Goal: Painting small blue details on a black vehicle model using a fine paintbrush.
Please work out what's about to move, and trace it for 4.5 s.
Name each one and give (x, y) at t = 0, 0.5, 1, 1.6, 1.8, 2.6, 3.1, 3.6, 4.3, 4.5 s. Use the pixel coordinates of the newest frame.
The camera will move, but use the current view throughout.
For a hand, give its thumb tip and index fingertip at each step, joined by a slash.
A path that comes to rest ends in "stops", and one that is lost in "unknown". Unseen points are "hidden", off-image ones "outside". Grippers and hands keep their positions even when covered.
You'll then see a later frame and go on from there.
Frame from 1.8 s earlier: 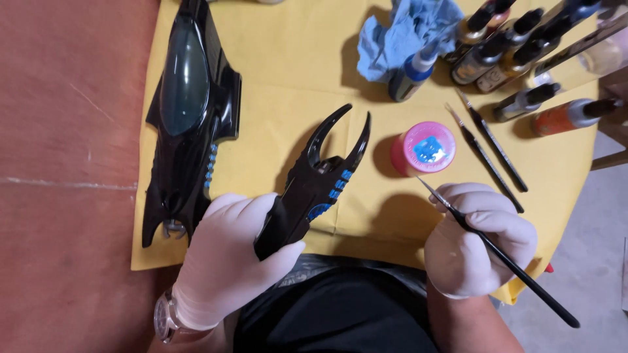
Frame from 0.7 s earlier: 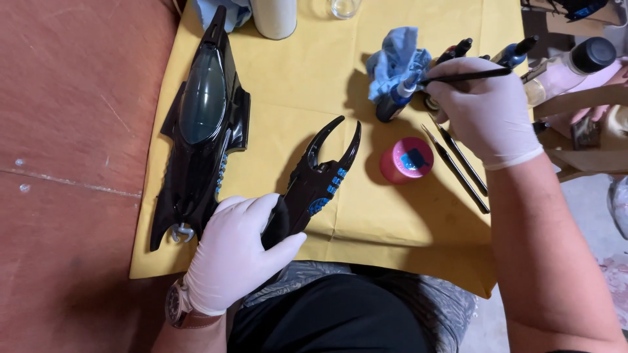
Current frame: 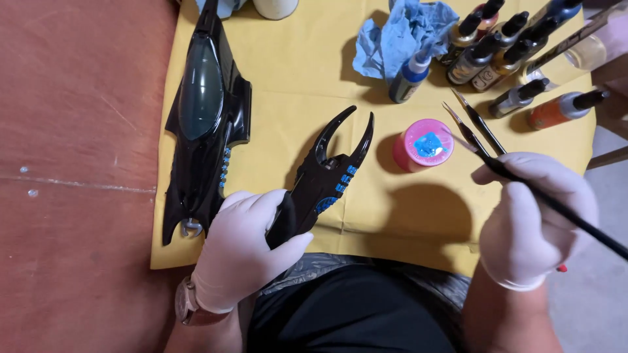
fine black paintbrush: (545, 199) (535, 212) (524, 203) (506, 227) (471, 242) (444, 239) (442, 234) stops
left hand: (301, 233)/(282, 219) (299, 227)/(281, 223) (302, 230)/(280, 223) (305, 229)/(279, 230) (310, 231)/(286, 223) (299, 216)/(277, 228) stops
right hand: (510, 183)/(515, 164) (501, 194)/(503, 187) (490, 185)/(491, 177) (466, 205)/(473, 201) (429, 220)/(431, 215) (403, 214)/(404, 211) (400, 214)/(399, 209) stops

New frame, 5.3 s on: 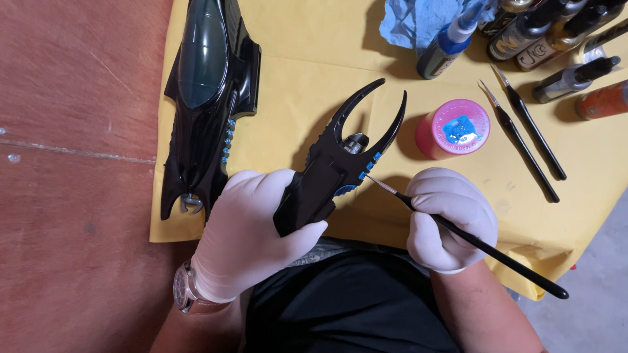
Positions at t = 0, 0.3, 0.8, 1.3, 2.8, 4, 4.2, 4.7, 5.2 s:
black two-pronged model piece with blue details: (320, 180) (320, 180) (318, 178) (321, 177) (320, 182) (306, 170) (261, 166) (224, 164) (227, 131)
fine black paintbrush: (467, 236) (469, 237) (476, 237) (495, 233) (499, 236) (497, 236) (479, 225) (465, 213) (465, 208)
left hand: (305, 206)/(279, 217) (304, 206)/(278, 218) (304, 203)/(277, 217) (313, 217)/(279, 213) (296, 218)/(292, 216) (300, 216)/(311, 176) (276, 215)/(278, 163) (272, 191)/(255, 159) (295, 150)/(256, 123)
right hand: (421, 207)/(420, 202) (422, 206)/(422, 203) (432, 211)/(432, 205) (451, 210)/(454, 203) (457, 211)/(459, 203) (454, 214)/(453, 200) (446, 210)/(449, 199) (444, 207)/(446, 193) (446, 201)/(452, 188)

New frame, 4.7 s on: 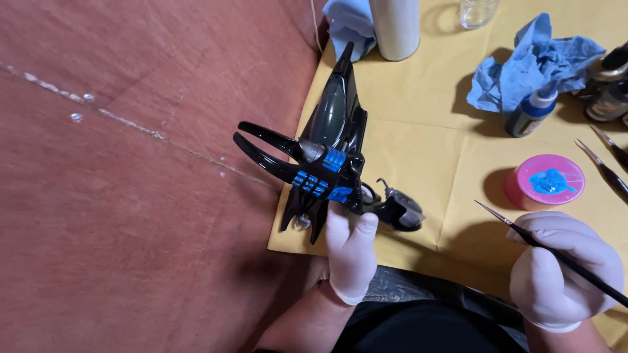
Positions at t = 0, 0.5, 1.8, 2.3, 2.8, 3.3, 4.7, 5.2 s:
black two-pronged model piece with blue details: (339, 186) (345, 163) (348, 160) (355, 157) (356, 156) (356, 157) (367, 170) (384, 178)
fine black paintbrush: (561, 257) (562, 251) (562, 252) (563, 253) (565, 254) (568, 256) (504, 281) (452, 273)
left hand: (371, 210)/(361, 186) (392, 180)/(365, 160) (394, 175)/(368, 163) (396, 180)/(371, 165) (397, 180)/(372, 164) (396, 180)/(372, 163) (410, 192)/(394, 173) (414, 201)/(405, 211)
right hand: (536, 248)/(539, 235) (538, 242)/(546, 230) (537, 242)/(539, 229) (536, 243)/(539, 229) (536, 242)/(540, 229) (536, 242)/(542, 231) (470, 263)/(485, 251) (416, 246)/(430, 233)

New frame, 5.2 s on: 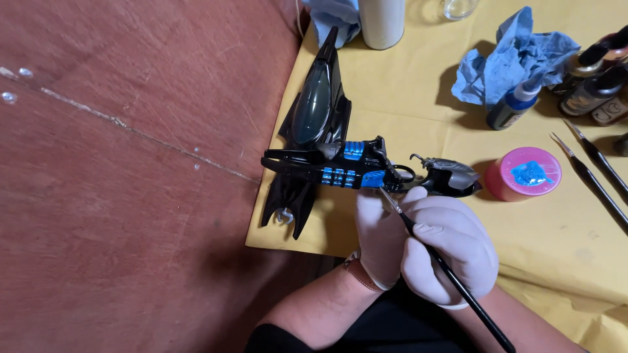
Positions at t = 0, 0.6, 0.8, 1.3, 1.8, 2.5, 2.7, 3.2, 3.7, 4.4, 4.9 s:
fine black paintbrush: (446, 270) (437, 266) (437, 265) (439, 266) (440, 266) (548, 280) outside outside (459, 273) (444, 267) (445, 267)
left hand: (402, 195)/(392, 205) (384, 179)/(395, 202) (388, 182)/(396, 203) (394, 183)/(398, 204) (386, 182)/(393, 199) (415, 189)/(403, 176) (415, 191)/(405, 176) (420, 194)/(406, 171) (425, 190)/(405, 187) (396, 188)/(394, 197) (399, 190)/(396, 199)
right hand: (409, 242)/(423, 229) (402, 234)/(412, 224) (403, 233)/(413, 224) (403, 232)/(413, 225) (403, 232)/(412, 224) (510, 238)/(525, 235) (611, 219)/(619, 215) (578, 206)/(587, 206) (422, 244)/(434, 235) (403, 224)/(410, 220) (402, 226)/(410, 222)

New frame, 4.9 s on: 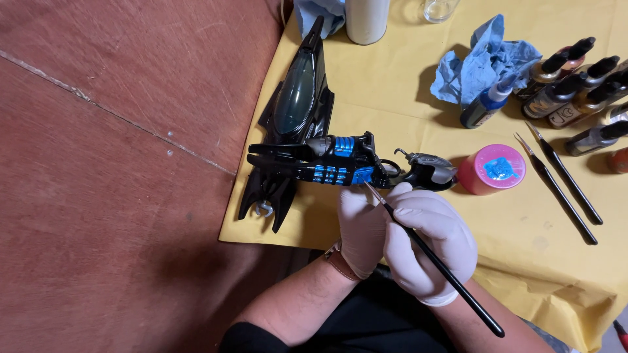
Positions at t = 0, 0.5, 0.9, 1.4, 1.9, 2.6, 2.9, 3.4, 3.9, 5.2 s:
black two-pronged model piece with blue details: (357, 167) (358, 170) (365, 178) (367, 189) (372, 197) (372, 224) (355, 221) (348, 218) (349, 212) (382, 190)
fine black paintbrush: (434, 258) (453, 275) (567, 299) (600, 247) (601, 250) (600, 253) (598, 252) stops
left hand: (382, 184)/(378, 194) (406, 189)/(384, 190) (399, 207)/(393, 172) (397, 220)/(393, 168) (382, 242)/(399, 176) (349, 259)/(411, 228) (334, 252)/(403, 236) (324, 249)/(393, 244) (328, 248)/(391, 237) (384, 240)/(389, 213)
right hand: (391, 219)/(401, 214) (410, 245)/(422, 237) (540, 273)/(564, 274) (585, 245)/(597, 235) (580, 241)/(592, 232) (574, 240)/(590, 231) (572, 241)/(587, 232) (570, 242)/(586, 232) stops

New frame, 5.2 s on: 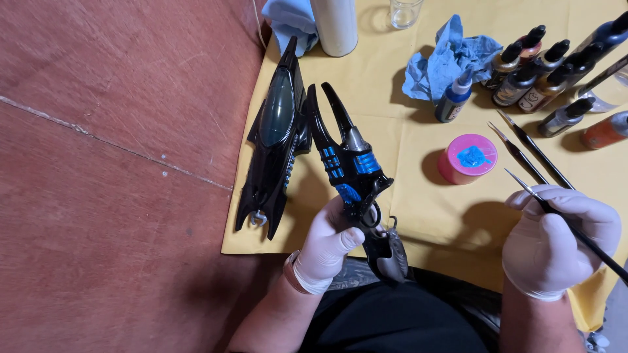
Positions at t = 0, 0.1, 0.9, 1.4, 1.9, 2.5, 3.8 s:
black two-pronged model piece with blue details: (358, 186) (358, 184) (369, 180) (355, 173) (373, 127) (365, 133) (361, 135)
fine black paintbrush: (569, 227) (569, 225) (569, 225) (574, 232) (588, 239) stops
left hand: (362, 233)/(369, 208) (365, 230)/(368, 204) (374, 221)/(365, 193) (361, 208)/(368, 198) (360, 141)/(370, 154) (349, 138)/(370, 143) (365, 189)/(318, 136)

